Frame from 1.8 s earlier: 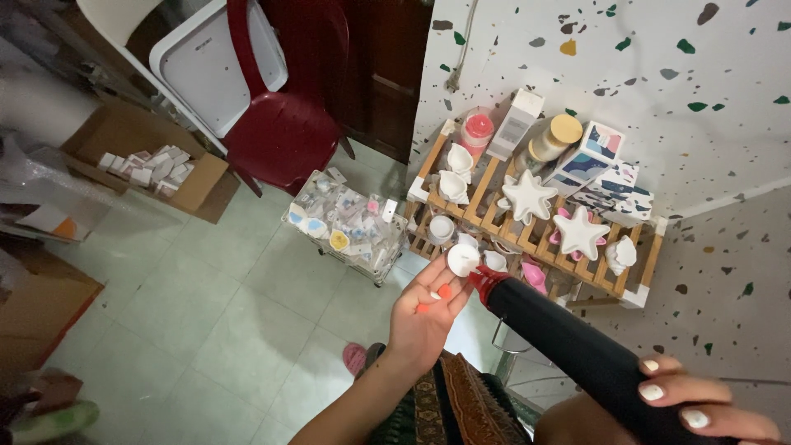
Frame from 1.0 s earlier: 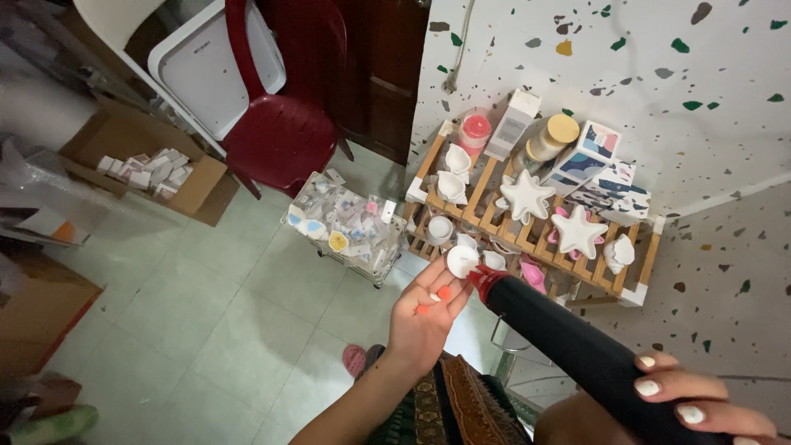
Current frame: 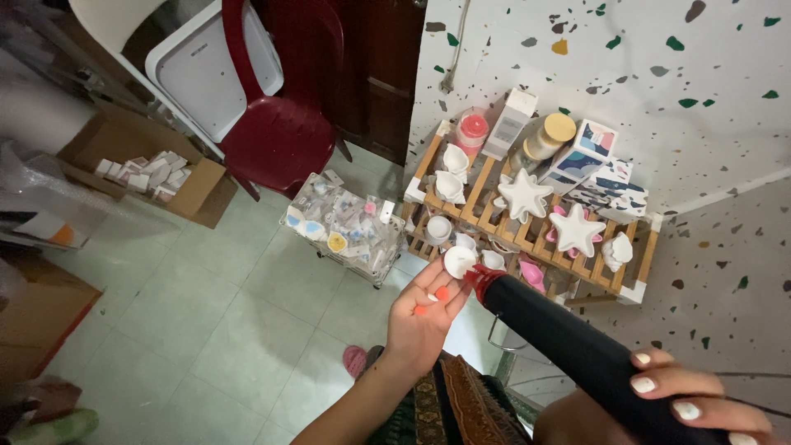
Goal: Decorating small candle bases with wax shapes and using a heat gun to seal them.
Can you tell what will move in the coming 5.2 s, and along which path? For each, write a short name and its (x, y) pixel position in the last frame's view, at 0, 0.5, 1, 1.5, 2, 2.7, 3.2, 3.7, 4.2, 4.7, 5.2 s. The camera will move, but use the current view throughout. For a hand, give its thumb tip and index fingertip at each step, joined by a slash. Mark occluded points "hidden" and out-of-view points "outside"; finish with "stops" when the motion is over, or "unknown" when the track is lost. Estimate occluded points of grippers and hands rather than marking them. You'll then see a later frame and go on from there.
black heat gun with red nozzle: (587, 357) (587, 357) (587, 358) (588, 357) (589, 357) (591, 358) (600, 357) (757, 295) (625, 270) (636, 263) (636, 263)
small round white candle: (460, 262) (460, 262) (460, 264) (459, 262) (460, 262) (462, 262) (470, 262) (495, 260) (524, 250) (512, 245) (482, 257)
orange wax heart: (442, 294) (442, 294) (442, 295) (442, 294) (443, 295) (445, 294) (453, 293) (476, 291) (504, 277) (492, 275) (476, 295)
orange wax heart: (419, 310) (419, 310) (419, 311) (419, 309) (421, 309) (423, 310) (431, 309) (451, 303) (472, 283) (465, 284) (436, 295)
left hand: (431, 295)/(455, 252) (432, 295)/(456, 252) (431, 296)/(458, 252) (431, 294)/(458, 251) (432, 295)/(458, 252) (435, 295)/(460, 251) (444, 294)/(468, 250) (464, 288)/(483, 253) (479, 265)/(515, 241) (468, 269)/(500, 241) (437, 280)/(474, 251)
right hand: (679, 433)/(710, 419) (672, 429)/(716, 424) (694, 434)/(714, 423) (661, 427)/(704, 418) (692, 434)/(725, 425) (669, 434)/(719, 423) (693, 433)/(732, 419) outside (645, 305)/(631, 291) (524, 295)/(524, 276) (469, 314)/(467, 302)

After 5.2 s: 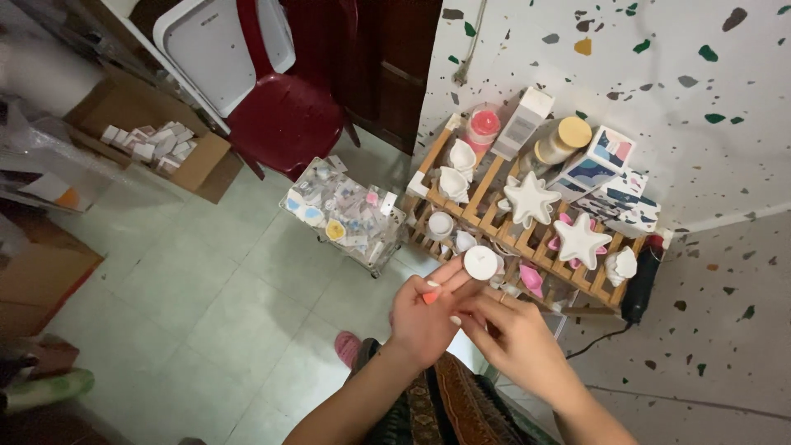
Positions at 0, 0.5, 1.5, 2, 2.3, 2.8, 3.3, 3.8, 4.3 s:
small round white candle: (481, 262) (477, 267) (489, 287) (490, 288) (488, 289) (489, 276) (484, 275) stops
orange wax heart: (471, 301) (453, 320) (496, 290) (496, 291) (494, 292) (496, 279) (490, 276) (490, 280) (490, 284)
orange wax heart: (430, 297) (426, 302) (435, 316) (439, 317) (435, 316) (440, 307) (486, 290) (482, 284) (479, 277)
left hand: (432, 282)/(473, 254) (429, 287)/(470, 258) (441, 302)/(485, 274) (444, 304)/(486, 277) (440, 301)/(485, 279) (425, 273)/(479, 270) stops
right hand: (462, 320)/(460, 308) (463, 337)/(459, 310) (503, 311)/(502, 276) (503, 291)/(508, 284) (499, 292)/(504, 288) (447, 329)/(450, 303) (484, 300)/(491, 285) (483, 294)/(484, 277) (478, 290)/(485, 273)

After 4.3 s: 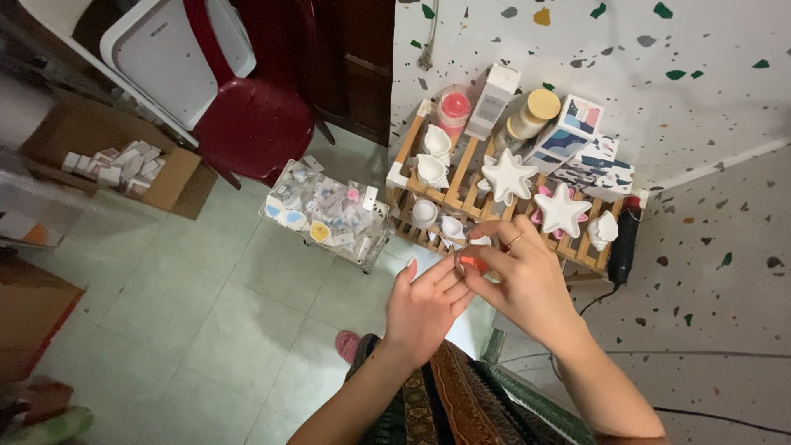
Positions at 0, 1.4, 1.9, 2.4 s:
small round white candle: (468, 262) (468, 268) (464, 263) (347, 261)
orange wax heart: (480, 266) hidden hidden (352, 261)
orange wax heart: (467, 261) hidden hidden (341, 260)
left hand: (413, 260)/(463, 254) (414, 263)/(460, 256) (412, 260)/(454, 250) (333, 266)/(343, 252)
right hand: (468, 274)/(473, 256) (463, 259)/(455, 251) (460, 254)/(450, 246) (411, 214)/(399, 216)

